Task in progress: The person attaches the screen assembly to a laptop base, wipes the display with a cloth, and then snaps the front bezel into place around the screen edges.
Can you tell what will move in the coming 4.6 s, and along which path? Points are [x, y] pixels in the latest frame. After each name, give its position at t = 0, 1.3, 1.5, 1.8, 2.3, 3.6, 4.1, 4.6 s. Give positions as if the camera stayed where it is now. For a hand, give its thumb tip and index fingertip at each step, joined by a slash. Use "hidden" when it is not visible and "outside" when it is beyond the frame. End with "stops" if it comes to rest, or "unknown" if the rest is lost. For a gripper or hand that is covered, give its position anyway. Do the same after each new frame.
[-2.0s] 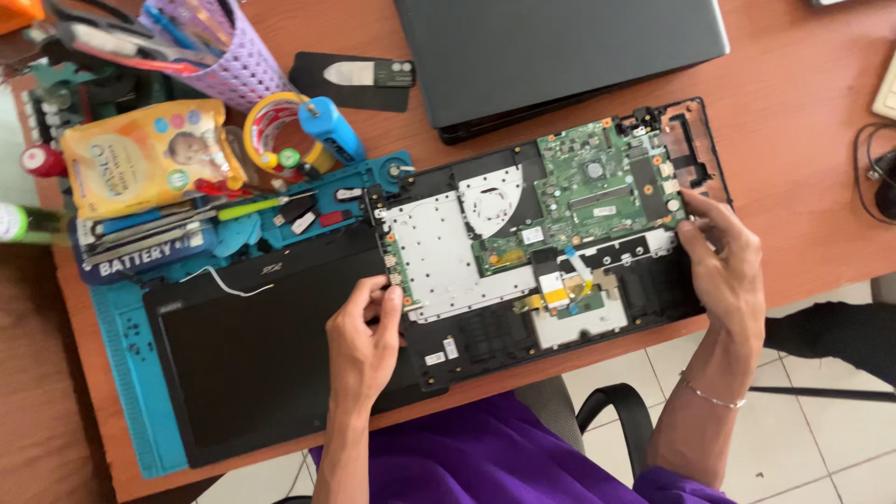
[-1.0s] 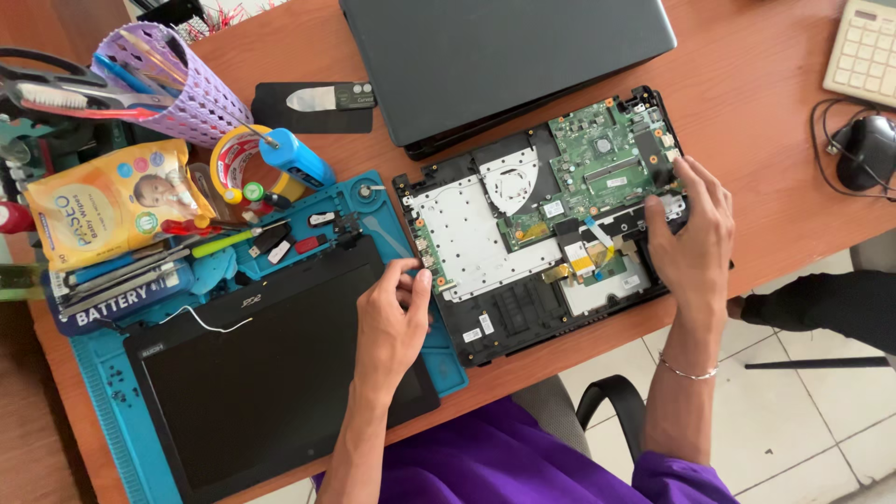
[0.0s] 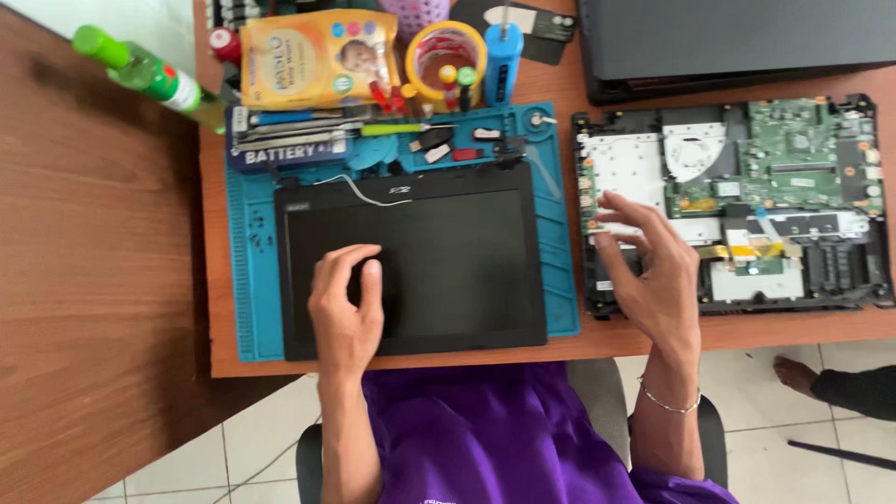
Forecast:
black Acer laptop screen assembly: [409, 260] [409, 260] [409, 260] [407, 274] [409, 277] [349, 238] [387, 281] [430, 217]
left hand: [374, 262]/[375, 250] [295, 275]/[281, 264] [294, 287]/[278, 278] [299, 291]/[281, 276] [285, 285]/[282, 280] [249, 309]/[250, 276] [288, 227]/[296, 208] [311, 327]/[318, 303]
right hand: [601, 234]/[604, 192] [505, 210]/[526, 155] [499, 203]/[532, 138] [510, 199]/[541, 129] [530, 186]/[552, 168] [559, 240]/[526, 210] [491, 268]/[472, 253] [527, 246]/[510, 223]

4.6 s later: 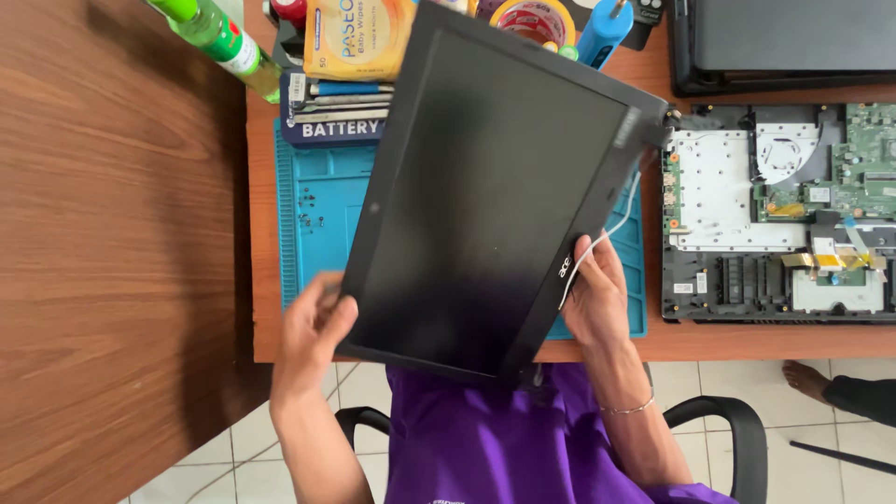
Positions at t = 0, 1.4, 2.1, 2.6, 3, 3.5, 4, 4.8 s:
black Acer laptop screen assembly: [493, 200] [475, 269] [466, 235] [459, 233] [462, 225] stops
left hand: [356, 304]/[360, 279] [329, 267]/[321, 244] [336, 244]/[320, 217] [346, 236]/[313, 217] [383, 264]/[362, 234] [492, 321]/[491, 289] [494, 318]/[501, 278] [495, 317]/[505, 266]
right hand: [587, 240]/[569, 214] [627, 276]/[616, 269] [600, 251]/[615, 237] [589, 263]/[605, 227] [525, 342]/[524, 286] [567, 329]/[561, 277] [567, 325]/[552, 265] [566, 322]/[554, 244]

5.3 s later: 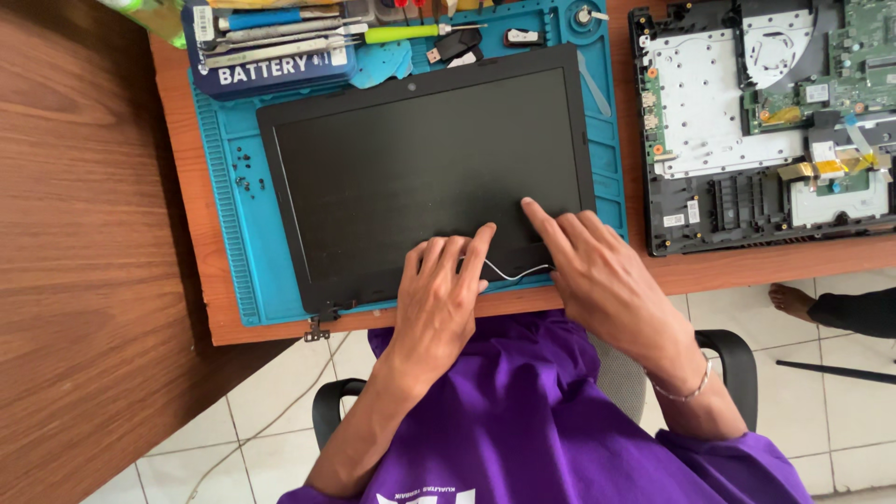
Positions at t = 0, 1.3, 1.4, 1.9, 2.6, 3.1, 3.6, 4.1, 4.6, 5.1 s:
left hand: [478, 277]/[489, 226] [472, 272]/[485, 229] [473, 272]/[484, 231] [484, 282]/[487, 228] [495, 276]/[486, 271] [515, 276]/[506, 259] [547, 289]/[546, 255] [589, 273]/[587, 245] [569, 272]/[569, 245] [571, 265]/[567, 246]
right hand: [566, 269]/[535, 195] [574, 278]/[537, 192] [569, 276]/[536, 193] [556, 288]/[537, 183] [575, 290]/[583, 255] [583, 279]/[590, 259] [603, 273]/[604, 250] [588, 280]/[597, 257] [601, 274]/[602, 254] [598, 271]/[591, 254]

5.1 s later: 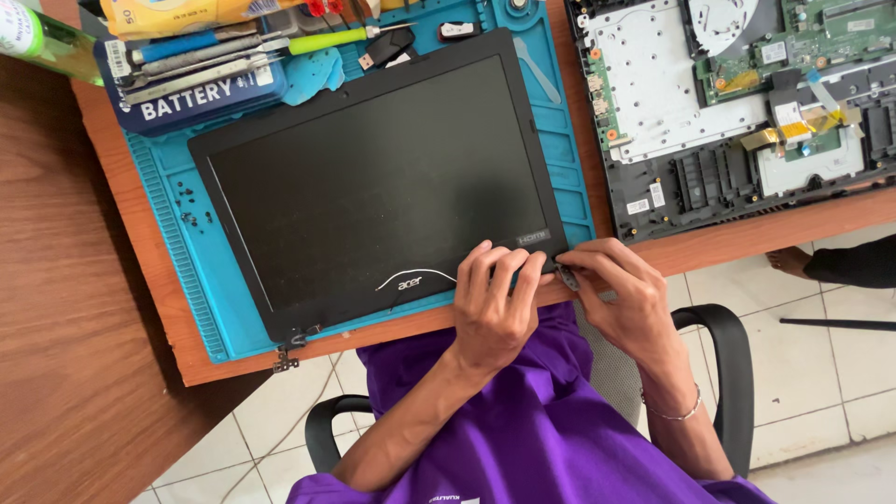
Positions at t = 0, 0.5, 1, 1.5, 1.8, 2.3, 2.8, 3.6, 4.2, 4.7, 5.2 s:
black Acer laptop screen assembly: [379, 183] [381, 180] [382, 180] [384, 181] [384, 188] [385, 192] [386, 190] [387, 191] [388, 194] [388, 199] [382, 206]
left hand: [545, 268]/[538, 250] [549, 267]/[535, 245] [549, 269]/[538, 251] [535, 258]/[529, 242] [523, 264]/[521, 231] [472, 276]/[472, 237] [476, 284]/[471, 233] [479, 285]/[471, 223] [482, 286]/[472, 224] [479, 288]/[456, 225] [446, 302]/[412, 246]
right hand: [574, 269]/[565, 253] [568, 272]/[562, 253] [573, 276]/[564, 254] [558, 276]/[567, 257] [580, 302]/[561, 256] [528, 273]/[511, 224] [518, 283]/[495, 216] [519, 279]/[493, 199] [524, 275]/[497, 202] [518, 282]/[496, 204] [502, 293]/[454, 220]

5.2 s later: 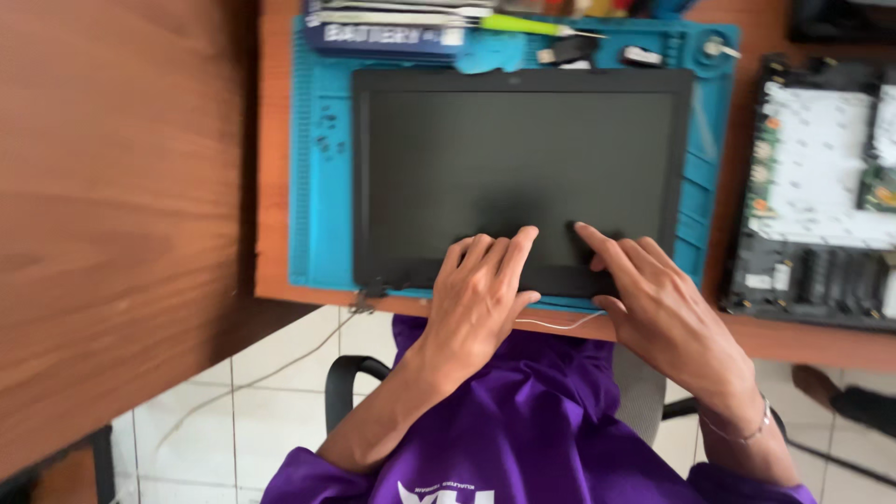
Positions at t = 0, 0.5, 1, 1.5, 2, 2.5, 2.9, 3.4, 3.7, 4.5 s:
left hand: [535, 296]/[532, 230] [472, 292]/[466, 231] [377, 213]/[341, 178] [382, 196]/[364, 179] [377, 186]/[364, 174] [372, 171]/[358, 155] [486, 130]/[484, 104] [492, 132]/[489, 109] [480, 136]/[478, 112] [489, 105]/[490, 71]
right hand: [598, 306]/[584, 220] [523, 305]/[511, 225] [665, 199]/[709, 144] [674, 196]/[699, 145] [663, 174]/[698, 117] [606, 100]/[599, 85] [583, 102]/[589, 75] [617, 104]/[627, 83] [617, 103]/[615, 66] [653, 146]/[658, 92]

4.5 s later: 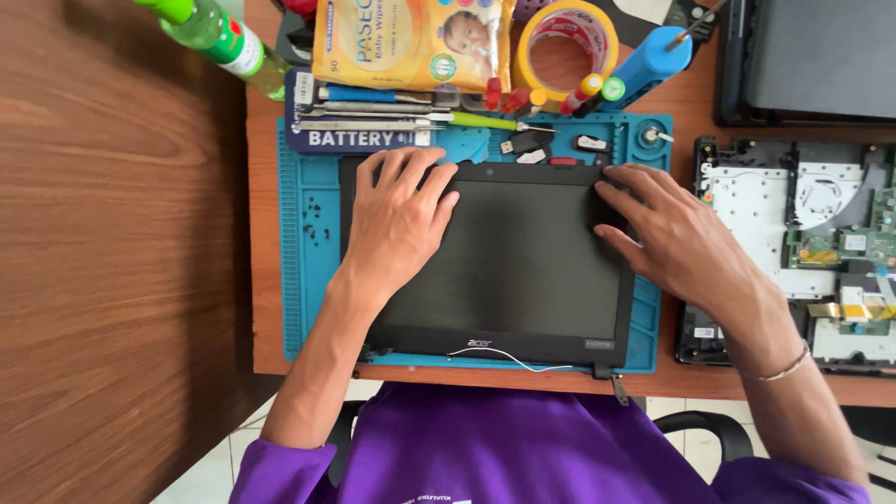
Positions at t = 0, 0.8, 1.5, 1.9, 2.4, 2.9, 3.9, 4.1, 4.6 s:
black Acer laptop screen assembly: [486, 262] [487, 266] [491, 288] [497, 305] [494, 323] [414, 302] [460, 310] [485, 297] [494, 295]
left hand: [452, 199]/[451, 171] [391, 226]/[374, 199] [359, 277]/[343, 276] [365, 305]/[352, 308] [358, 322]/[351, 317] [266, 340]/[282, 335] [324, 315]/[328, 304] [355, 295]/[345, 281] [371, 272]/[342, 259]
right hand: [602, 234]/[602, 186] [607, 219]/[609, 165] [598, 223]/[602, 192] [589, 244]/[613, 182] [579, 257]/[619, 203] [566, 319]/[551, 291] [588, 299]/[613, 263] [613, 292]/[643, 260] [607, 292]/[646, 269]

